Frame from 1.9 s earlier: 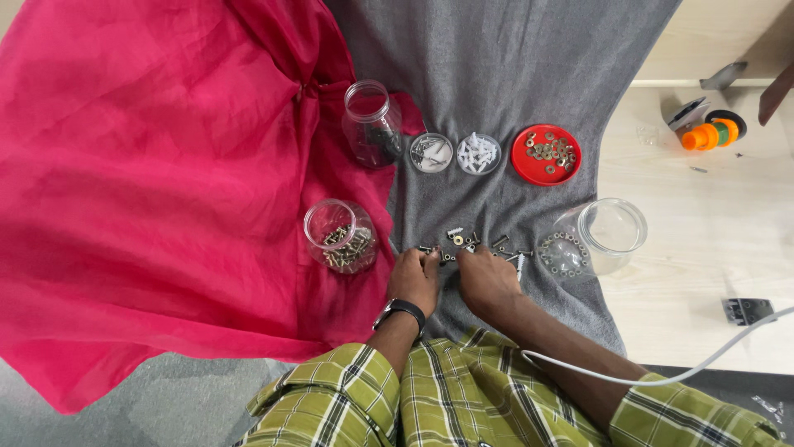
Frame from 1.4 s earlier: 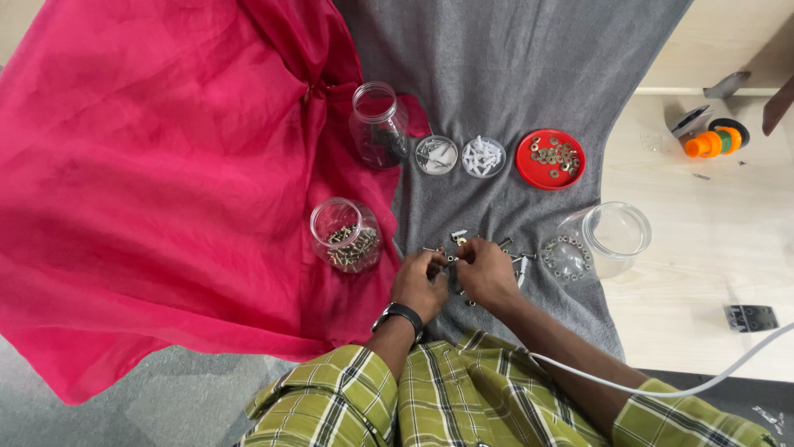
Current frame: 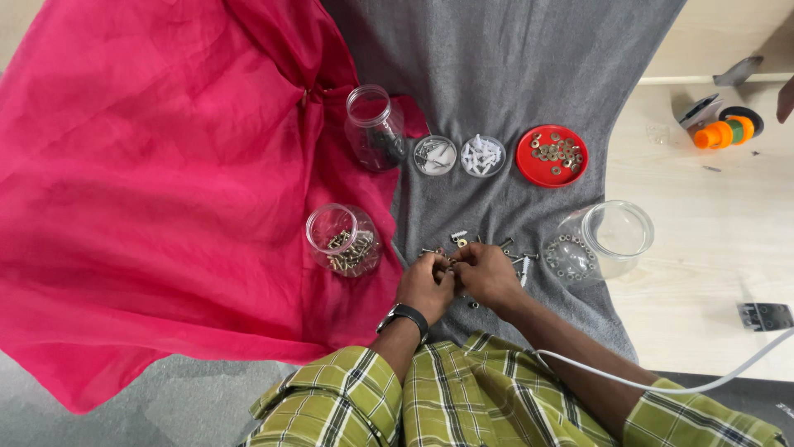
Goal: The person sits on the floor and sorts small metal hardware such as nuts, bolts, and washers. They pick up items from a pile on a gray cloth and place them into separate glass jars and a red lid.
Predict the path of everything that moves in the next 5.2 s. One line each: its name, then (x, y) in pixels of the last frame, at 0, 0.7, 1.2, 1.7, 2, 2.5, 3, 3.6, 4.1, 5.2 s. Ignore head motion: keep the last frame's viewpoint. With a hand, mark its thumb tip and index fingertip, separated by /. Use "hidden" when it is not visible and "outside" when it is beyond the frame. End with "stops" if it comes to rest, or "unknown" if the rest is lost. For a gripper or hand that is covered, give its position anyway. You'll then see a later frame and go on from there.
left hand: (450, 275)/(444, 268) (451, 267)/(446, 272) (454, 269)/(446, 272) (453, 275)/(440, 265) (445, 268)/(435, 259) (441, 270)/(436, 259) (435, 260)/(430, 256) (441, 249)/(442, 243) (459, 276)/(450, 256) (453, 286)/(446, 272)
right hand: (456, 265)/(453, 263) (465, 238)/(468, 227) (612, 197)/(608, 189) (622, 202)/(624, 200) (490, 219)/(492, 218) (464, 271)/(461, 250) (466, 267)/(467, 250) (448, 247)/(442, 248) (462, 211)/(462, 201) (455, 274)/(457, 226)

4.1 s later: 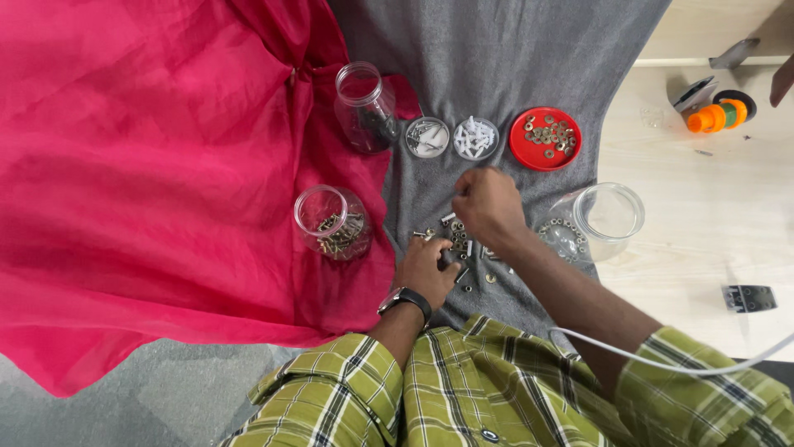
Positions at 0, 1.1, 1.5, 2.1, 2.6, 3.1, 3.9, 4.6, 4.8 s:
left hand: (457, 265)/(447, 245) (450, 275)/(444, 261) (435, 257)/(436, 248) (428, 250)/(426, 244) (430, 258)/(422, 241) (427, 265)/(413, 245) (424, 266)/(415, 258) (420, 274)/(416, 254) (423, 273)/(416, 254)
right hand: (461, 199)/(461, 189) (453, 263)/(455, 215) (458, 271)/(446, 248) (435, 245)/(442, 246) (438, 183)/(440, 189) (427, 212)/(418, 201) (434, 256)/(431, 253) (428, 264)/(426, 252) (430, 263)/(426, 253)

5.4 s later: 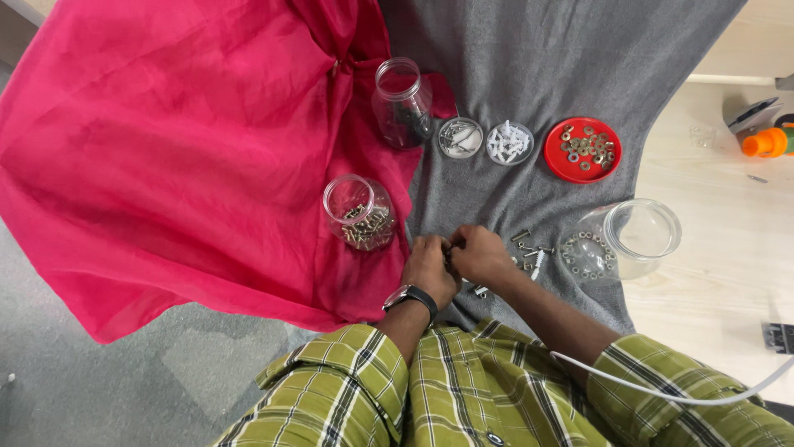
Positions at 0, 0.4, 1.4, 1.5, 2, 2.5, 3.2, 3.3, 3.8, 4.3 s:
small metal washer: hidden hidden hidden hidden hidden hidden (461, 239) (462, 237) (480, 200) (497, 164)
left hand: (450, 270)/(445, 247) (450, 264)/(448, 246) (463, 264)/(453, 246) (465, 271)/(452, 246) (456, 252)/(447, 243) (455, 252)/(456, 240) (467, 260)/(455, 249) (466, 260)/(455, 247) (459, 246)/(458, 240) (461, 254)/(450, 234)
right hand: (455, 251)/(453, 245) (459, 247)/(454, 243) (468, 247)/(460, 245) (466, 243)/(462, 244) (466, 242)/(461, 244) (460, 240)/(467, 247) (468, 238)/(466, 239) (469, 240)/(468, 236) (463, 240)/(464, 237) (507, 161)/(502, 163)

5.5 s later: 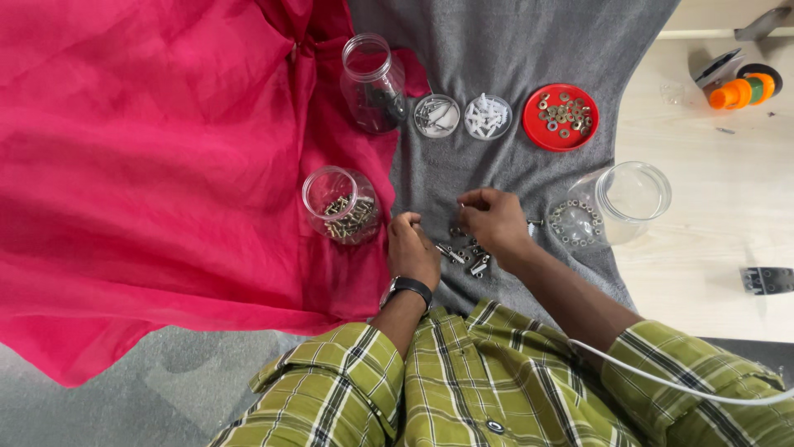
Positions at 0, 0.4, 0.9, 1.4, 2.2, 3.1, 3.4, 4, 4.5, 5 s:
white plastic wall plug: (442, 250) (442, 250) (442, 250) (442, 250) (442, 250) (449, 214) hidden hidden hidden hidden
left hand: (418, 224)/(413, 215) (421, 219)/(421, 208) (438, 217)/(429, 214) (452, 239)/(436, 226) (451, 257)/(439, 246) (444, 248)/(429, 225) (443, 246)/(440, 238) (460, 263)/(448, 235) (455, 268)/(454, 235) (454, 250)/(446, 238)
right hand: (464, 210)/(461, 201) (463, 190)/(459, 186) (448, 214)/(444, 212) (417, 185)/(418, 175) (433, 207)/(418, 184) (456, 215)/(454, 211) (484, 151)/(487, 145) (466, 252)/(457, 219) (473, 259)/(458, 236) (454, 236)/(449, 231)

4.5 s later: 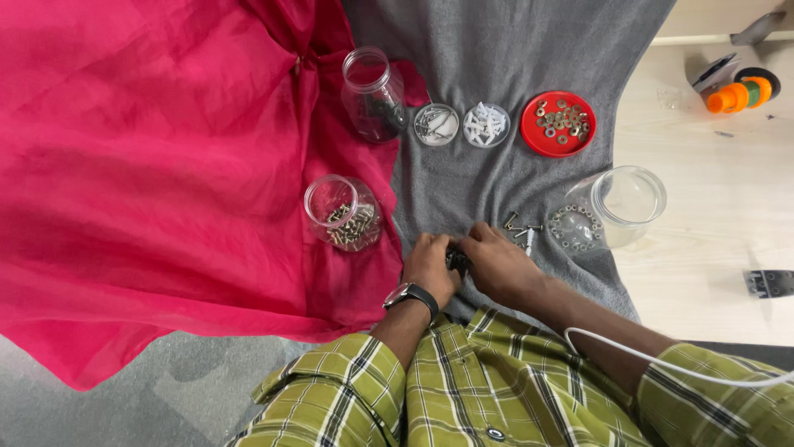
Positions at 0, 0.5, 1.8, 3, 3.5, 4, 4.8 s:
few brass washers: hidden hidden hidden (449, 236) (481, 199) (510, 165) hidden
left hand: (453, 275)/(451, 242) (452, 256)/(444, 244) (453, 232)/(445, 234) (455, 239)/(449, 227) (449, 226)/(444, 226) (458, 241)/(451, 237) (450, 239)/(437, 225)
right hand: (470, 265)/(455, 243) (451, 243)/(447, 238) (456, 241)/(451, 236) (462, 232)/(459, 227) (459, 226)/(455, 227) (520, 146)/(516, 146) (489, 163)/(484, 162)

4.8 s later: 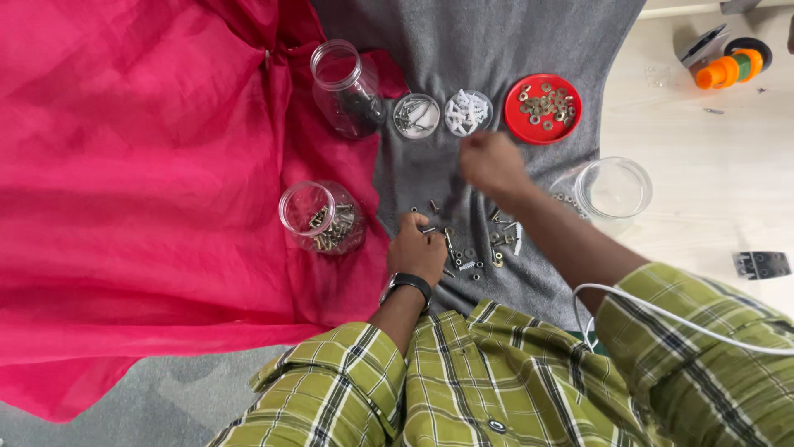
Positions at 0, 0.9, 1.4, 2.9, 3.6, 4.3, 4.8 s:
left hand: (433, 234)/(420, 220) (427, 247)/(421, 239) (439, 240)/(434, 224) (441, 254)/(435, 237) (429, 239)/(428, 233) (417, 236)/(414, 230) (423, 232)/(415, 238)
right hand: (469, 153)/(464, 152) (436, 254)/(435, 241) (439, 224)/(441, 221) (446, 238)/(445, 228) (444, 231)/(446, 223) (423, 228)/(429, 230) (436, 190)/(435, 192)

